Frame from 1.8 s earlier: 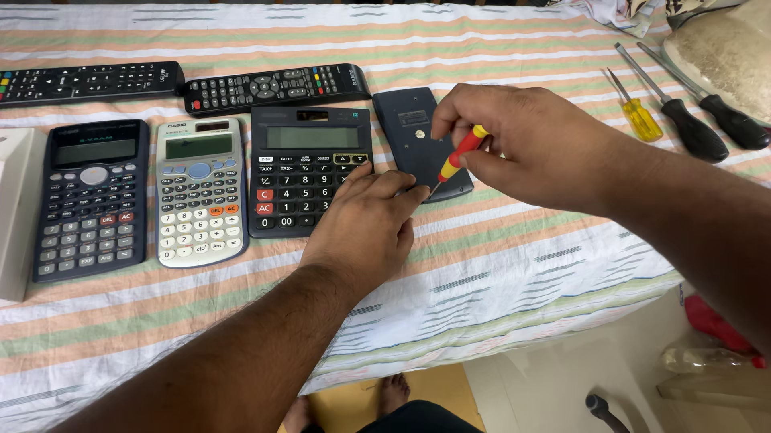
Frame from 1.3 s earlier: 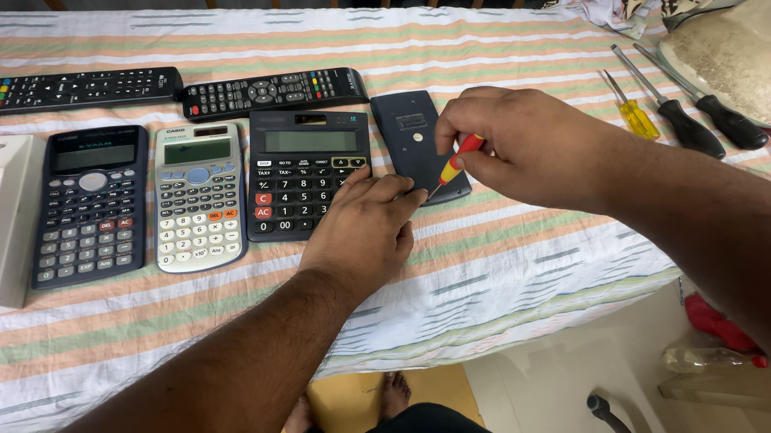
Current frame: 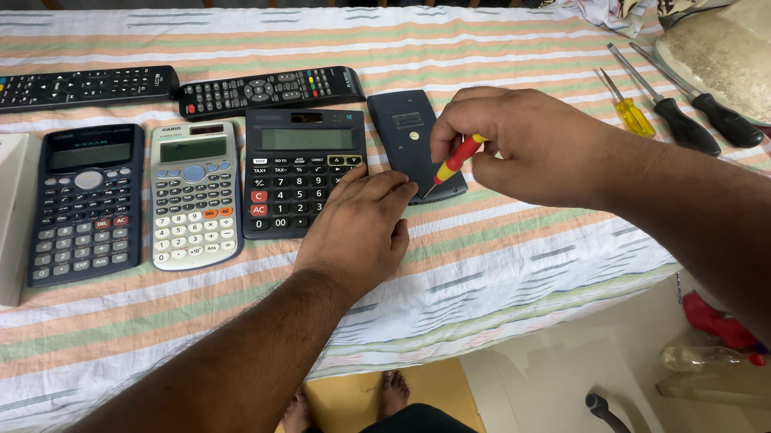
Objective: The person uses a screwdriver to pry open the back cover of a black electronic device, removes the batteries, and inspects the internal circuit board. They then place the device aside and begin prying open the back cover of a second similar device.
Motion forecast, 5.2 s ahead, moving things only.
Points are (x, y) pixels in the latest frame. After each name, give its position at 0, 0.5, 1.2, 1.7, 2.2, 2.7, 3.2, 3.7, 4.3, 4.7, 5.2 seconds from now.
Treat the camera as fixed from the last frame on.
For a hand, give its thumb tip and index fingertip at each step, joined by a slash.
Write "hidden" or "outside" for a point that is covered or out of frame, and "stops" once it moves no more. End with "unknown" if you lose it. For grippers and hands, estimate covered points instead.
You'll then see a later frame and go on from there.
left hand: (400, 224)/(410, 186) (397, 222)/(413, 190) (397, 221)/(416, 190) (397, 222)/(418, 191) (397, 221)/(419, 190) (398, 222)/(417, 194) (397, 223)/(417, 192) (395, 224)/(417, 192) (401, 237)/(415, 203) stops
right hand: (470, 166)/(436, 158) (484, 164)/(443, 155) (494, 165)/(480, 173) (487, 168)/(473, 168) (485, 169)/(476, 166) (470, 172)/(452, 164) (473, 163)/(460, 157) (487, 173)/(476, 177) (479, 171)/(473, 166) (473, 168)/(471, 160) (475, 167)/(478, 157)

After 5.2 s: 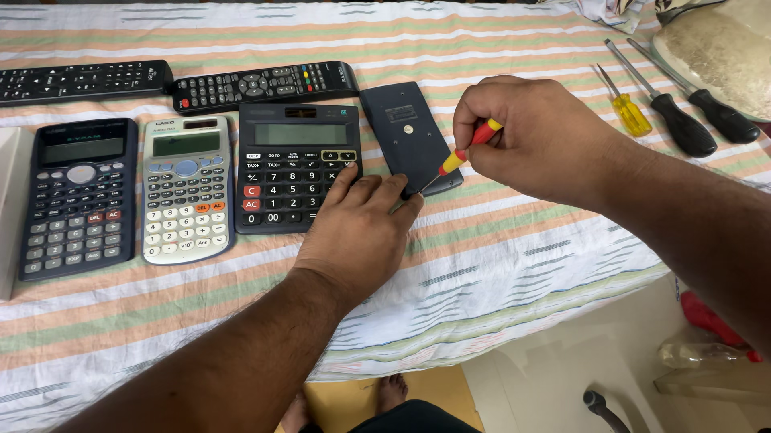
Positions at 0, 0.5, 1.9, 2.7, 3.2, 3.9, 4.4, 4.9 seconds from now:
red and yellow precision screwdriver: (461, 154) (462, 155) (458, 153) (466, 157) (476, 140) (486, 115) (445, 171) (519, 129)
left hand: (400, 230)/(412, 198) (399, 230)/(411, 198) (403, 235)/(413, 197) (404, 230)/(417, 193) (403, 229)/(417, 186) (393, 234)/(396, 168) (377, 267)/(387, 202) (405, 257)/(409, 201)
right hand: (472, 160)/(475, 150) (462, 161)/(474, 148) (451, 154)/(449, 145) (474, 164)/(459, 152) (490, 146)/(483, 134) (467, 132)/(455, 122) (427, 187)/(432, 182) (493, 145)/(496, 145)

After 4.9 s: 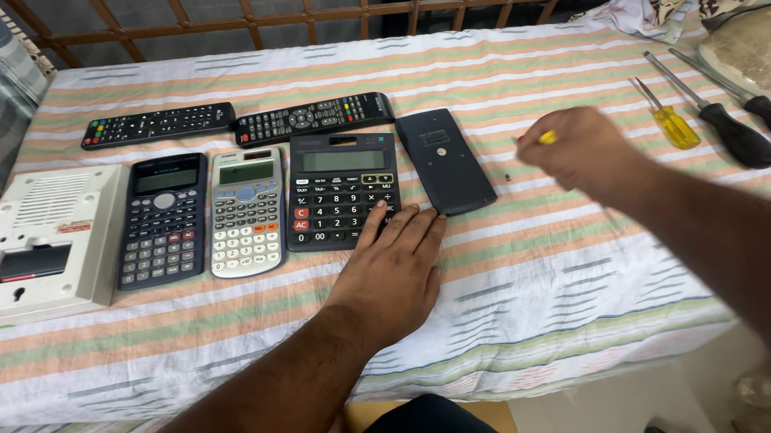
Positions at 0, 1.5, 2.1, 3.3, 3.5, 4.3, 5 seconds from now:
red and yellow precision screwdriver: (546, 140) hidden (533, 253) (518, 245) (526, 231) (529, 210) (533, 212)
dark calculator body with green circuit board: (446, 161) (453, 160) (468, 141) (429, 154) (422, 138) (408, 86) (407, 84)
dark calculator back cover: (446, 160) (455, 159) (477, 136) (486, 120) (489, 112) (488, 73) (489, 71)
left hand: (435, 268)/(438, 215) (421, 278)/(432, 245) (459, 184)/(427, 167) (431, 170)/(462, 167) (429, 175)/(430, 147) (421, 138)/(415, 117) (411, 131)/(414, 122)
right hand: (520, 157)/(524, 156) (440, 212)/(484, 166) (479, 182)/(481, 171) (519, 171)/(485, 181) (524, 159)/(499, 164) (515, 149)/(497, 138) (512, 151)/(501, 145)

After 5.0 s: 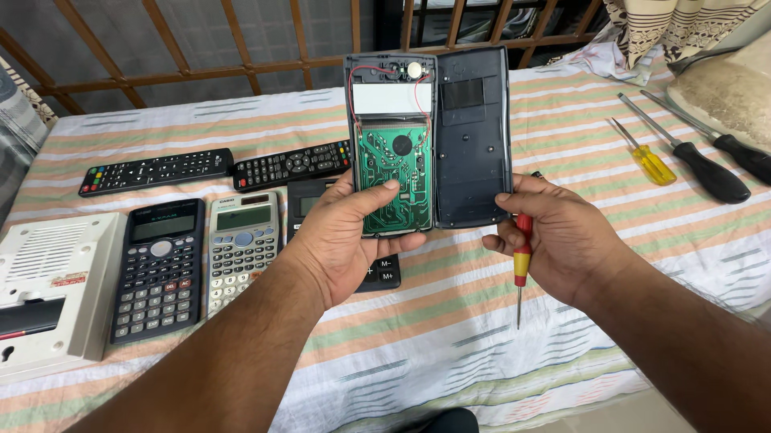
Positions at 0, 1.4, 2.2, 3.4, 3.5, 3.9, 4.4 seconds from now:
red and yellow precision screwdriver: (522, 257) (538, 239) (510, 207) (516, 215) (517, 217) (516, 218) (507, 226)
dark calculator body with green circuit board: (393, 144) (401, 204) (431, 192) (427, 215) (427, 216) (437, 224) (424, 224)
dark calculator back cover: (472, 138) (453, 253) stops
left hand: (398, 182)/(402, 170) (406, 216)/(411, 200) (442, 224)/(437, 179) (426, 211)/(435, 195) (426, 214)/(434, 198) (437, 212)/(441, 185) (457, 199)/(419, 168)
right hand: (499, 197)/(488, 190) (485, 185)/(483, 175) (463, 129)/(472, 132) (473, 152)/(479, 129) (471, 155)/(480, 134) (468, 157)/(487, 134) (467, 155)/(480, 146)

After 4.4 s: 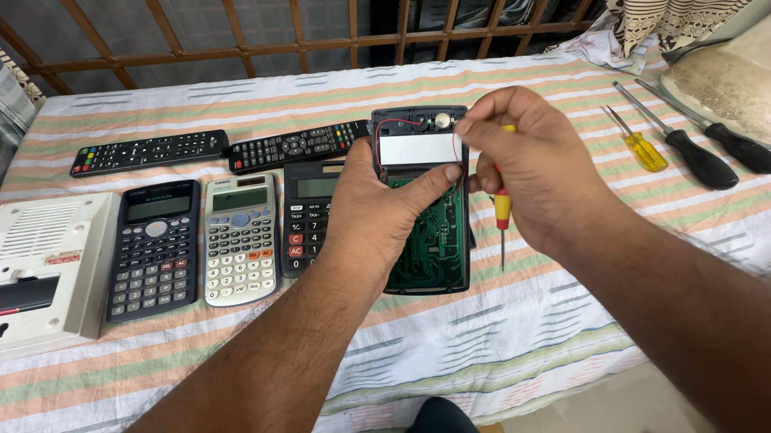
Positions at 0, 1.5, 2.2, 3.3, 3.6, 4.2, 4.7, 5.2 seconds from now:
red and yellow precision screwdriver: (502, 200) (498, 111) (544, 121) (539, 118) (555, 97) (538, 89) (534, 109) (543, 70)
dark calculator body with green circuit board: (422, 198) (418, 228) (423, 224) (435, 218) (435, 211) (424, 215) (434, 210) (429, 216)
left hand: (454, 172)/(417, 145) (428, 154)/(420, 156) (428, 148)/(415, 145) (438, 135)/(432, 131) (438, 129)/(431, 125) (430, 132)/(422, 132) (432, 131)/(427, 130) (433, 132)/(428, 133)
right hand: (465, 130)/(477, 122) (502, 103)/(510, 59) (488, 138)/(506, 114) (483, 123)/(509, 111) (496, 105)/(524, 91) (488, 112)/(510, 92) (475, 121)/(499, 105) (499, 88)/(503, 86)

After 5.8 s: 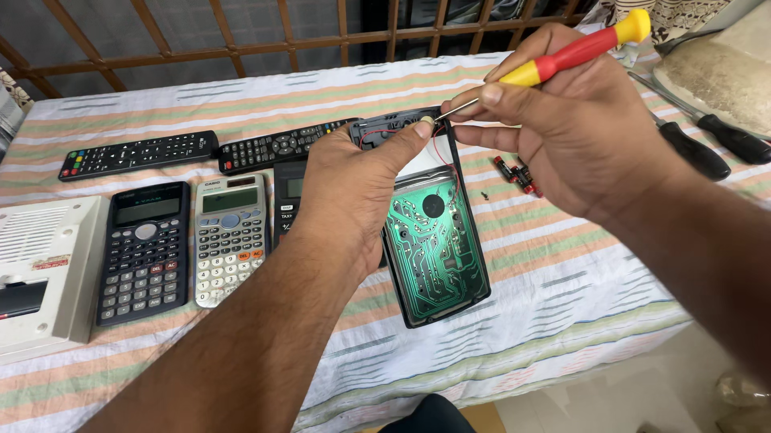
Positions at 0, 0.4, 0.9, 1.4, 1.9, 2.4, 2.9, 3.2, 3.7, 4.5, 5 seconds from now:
red and yellow precision screwdriver: (542, 69) (548, 56) (568, 51) (552, 70) (550, 51) (539, 74) (542, 56) (524, 68) (517, 76) (423, 173) (412, 166)
dark calculator body with green circuit board: (425, 212) (429, 202) (431, 191) (427, 197) (422, 195) (426, 196) (419, 199) (430, 197) (438, 234) (425, 245) (398, 249)
left hand: (425, 125)/(416, 124) (425, 113)/(420, 113) (428, 101)/(423, 104) (430, 103)/(422, 101) (424, 101)/(417, 104) (427, 103)/(419, 102) (419, 106)/(417, 109) (416, 105)/(409, 107) (416, 153)/(410, 155) (401, 172)/(395, 175) (381, 174)/(388, 179)
right hand: (493, 90)/(512, 80) (504, 75)/(512, 69) (524, 65)/(535, 51) (480, 91)/(516, 70) (499, 63)/(511, 57) (472, 95)/(497, 76) (504, 64)/(503, 62) (480, 86)/(496, 77) (483, 97)/(482, 92) (425, 186)/(413, 165) (401, 181)/(399, 164)

